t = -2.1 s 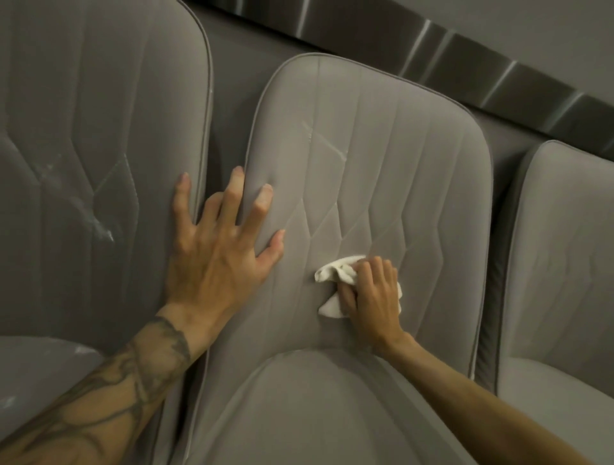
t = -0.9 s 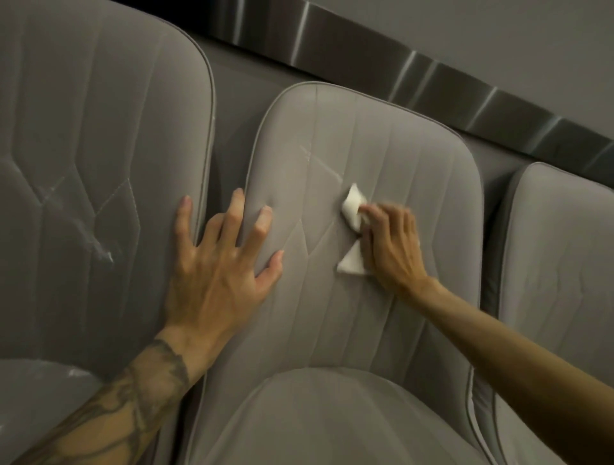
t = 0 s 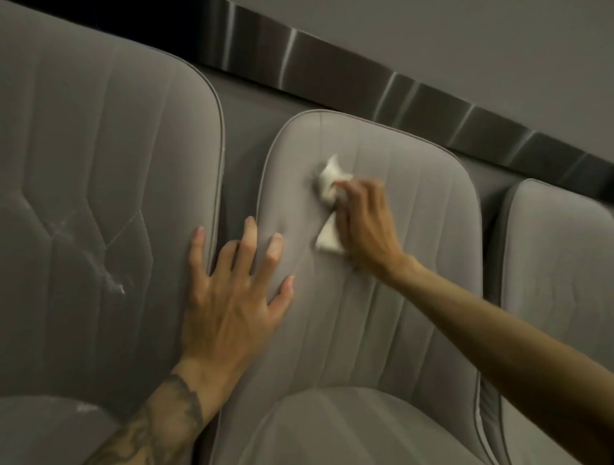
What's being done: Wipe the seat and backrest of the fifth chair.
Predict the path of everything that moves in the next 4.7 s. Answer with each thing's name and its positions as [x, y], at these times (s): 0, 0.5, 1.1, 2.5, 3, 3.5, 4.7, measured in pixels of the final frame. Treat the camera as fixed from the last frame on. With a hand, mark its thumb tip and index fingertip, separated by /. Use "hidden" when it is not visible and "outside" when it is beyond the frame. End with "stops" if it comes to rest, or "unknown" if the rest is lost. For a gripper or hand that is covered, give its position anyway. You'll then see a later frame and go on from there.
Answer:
white cleaning cloth: [334, 192] [334, 154] [312, 161] [303, 152] [291, 155] [277, 216] [415, 430]
left hand: [280, 271]/[265, 231] [277, 277]/[265, 232] [275, 279]/[268, 232] [258, 271]/[263, 231] [249, 272]/[251, 240] [235, 288]/[235, 252] [238, 449]/[218, 373]
right hand: [340, 201]/[340, 181] [341, 159]/[345, 145] [320, 169]/[322, 152] [312, 163]/[313, 146] [302, 162]/[304, 146] [286, 229]/[286, 211] [413, 421]/[430, 415]

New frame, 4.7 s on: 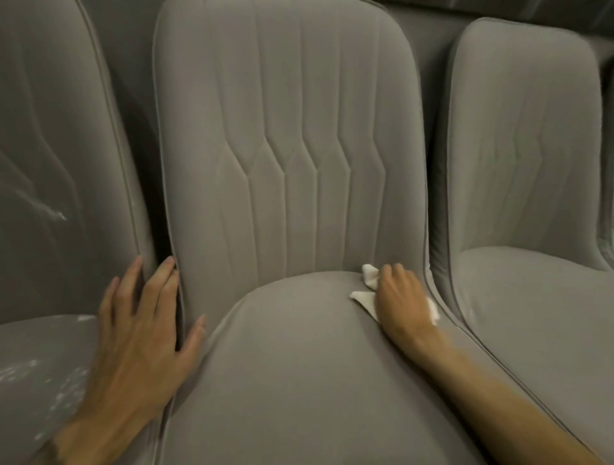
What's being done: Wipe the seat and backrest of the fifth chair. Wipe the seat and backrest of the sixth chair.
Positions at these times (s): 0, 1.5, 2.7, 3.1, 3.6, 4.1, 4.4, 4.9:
white cleaning cloth: [372, 292] [63, 376] [54, 352] [57, 345] [29, 337] outside [70, 359] [59, 399]
left hand: [198, 318]/[170, 270] outside outside outside outside outside outside outside
right hand: [369, 286]/[385, 280] [69, 371]/[87, 359] [41, 353]/[80, 337] [51, 345]/[86, 333] [37, 340]/[51, 331] outside [76, 362]/[86, 340] [67, 415]/[74, 391]

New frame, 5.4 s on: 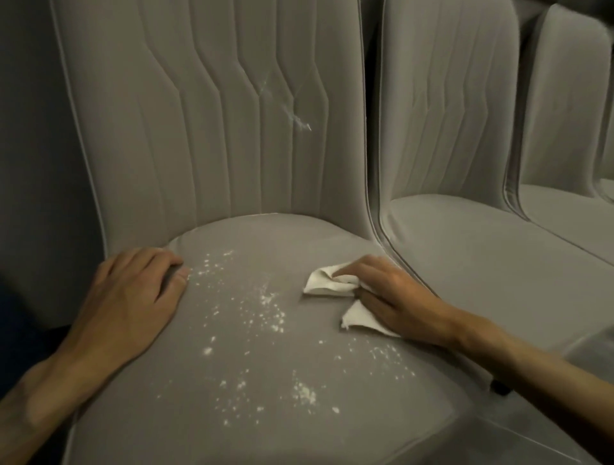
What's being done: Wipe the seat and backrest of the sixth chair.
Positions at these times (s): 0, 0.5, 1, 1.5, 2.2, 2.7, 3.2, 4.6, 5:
white cleaning cloth: [343, 287] [346, 284] [362, 258] [364, 277] [374, 306] [351, 301] [325, 291] [272, 224] [231, 229]
right hand: [356, 288]/[337, 276] [359, 280]/[346, 270] [372, 254]/[372, 253] [374, 276]/[366, 271] [386, 307]/[385, 306] [345, 310]/[363, 307] [326, 300]/[336, 288] [272, 225]/[287, 221] [247, 228]/[251, 228]

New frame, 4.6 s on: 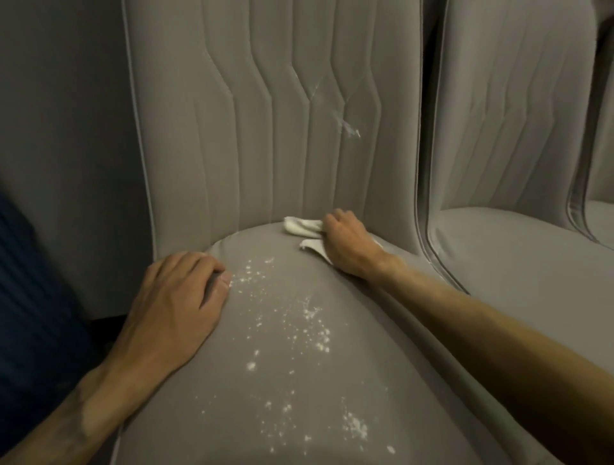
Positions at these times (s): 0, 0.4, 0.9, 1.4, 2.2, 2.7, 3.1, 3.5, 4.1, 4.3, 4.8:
white cleaning cloth: [314, 234] [272, 238] [272, 261] [298, 258] [306, 300] [351, 295] [340, 330] [287, 365] [396, 347] [274, 402] [249, 415]
left hand: [222, 277]/[224, 283] [224, 276]/[224, 282] [212, 278]/[218, 283] [192, 295]/[201, 292] [187, 294]/[197, 288] [186, 296]/[197, 289] [189, 298]/[198, 291] [190, 296]/[195, 295] [190, 292]/[198, 294] [192, 292]/[197, 294] [193, 291]/[193, 292]
right hand: [314, 236]/[329, 232] [289, 238]/[292, 237] [282, 256]/[280, 249] [310, 251]/[303, 244] [319, 291]/[311, 280] [362, 291]/[360, 282] [357, 334]/[352, 319] [299, 370]/[295, 345] [384, 360]/[411, 342] [254, 431]/[287, 375] outside/[263, 393]

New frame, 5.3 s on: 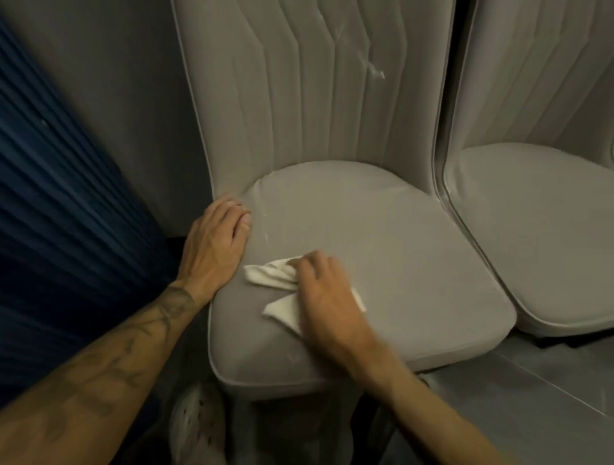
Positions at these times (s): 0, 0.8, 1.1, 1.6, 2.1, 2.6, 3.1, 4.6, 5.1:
white cleaning cloth: [286, 282] [276, 194] [276, 183] [253, 194] [239, 220] [243, 209] [263, 200] [223, 241] [264, 244]
left hand: [244, 219]/[244, 216] [236, 247]/[239, 232] [232, 233]/[232, 217] [215, 188]/[213, 141] [213, 193]/[216, 138] [213, 195]/[215, 140] [228, 198]/[215, 139] stops
right hand: [274, 297]/[295, 269] [262, 208]/[289, 193] [268, 181]/[293, 182] [245, 194]/[266, 193] [244, 217]/[244, 215] [244, 199]/[256, 201] [273, 193]/[277, 194] [224, 232]/[231, 227] [266, 239]/[275, 232]

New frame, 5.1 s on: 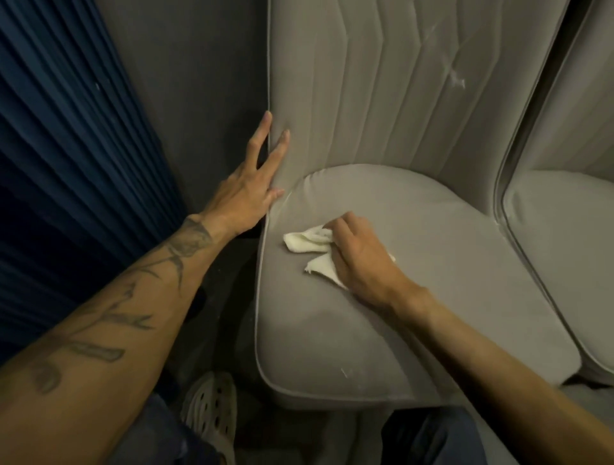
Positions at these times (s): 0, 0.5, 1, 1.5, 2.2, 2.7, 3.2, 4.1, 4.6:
white cleaning cloth: [320, 245] [317, 340] [259, 241] [245, 287] [264, 366] [299, 383] [360, 385] [534, 324] [494, 248]
left hand: [281, 196]/[285, 129] [280, 195]/[284, 129] [274, 194]/[282, 129] [273, 195]/[283, 129] [294, 200]/[288, 146] [292, 226]/[279, 195] [294, 228]/[284, 221] [293, 229]/[282, 216] [293, 229]/[282, 215]
right hand: [327, 241]/[332, 234] [319, 354]/[326, 331] [271, 217]/[277, 198] [239, 307]/[252, 279] [272, 393]/[279, 374] [309, 408]/[318, 383] [367, 417]/[380, 389] [559, 331]/[562, 333] [521, 256]/[517, 255]

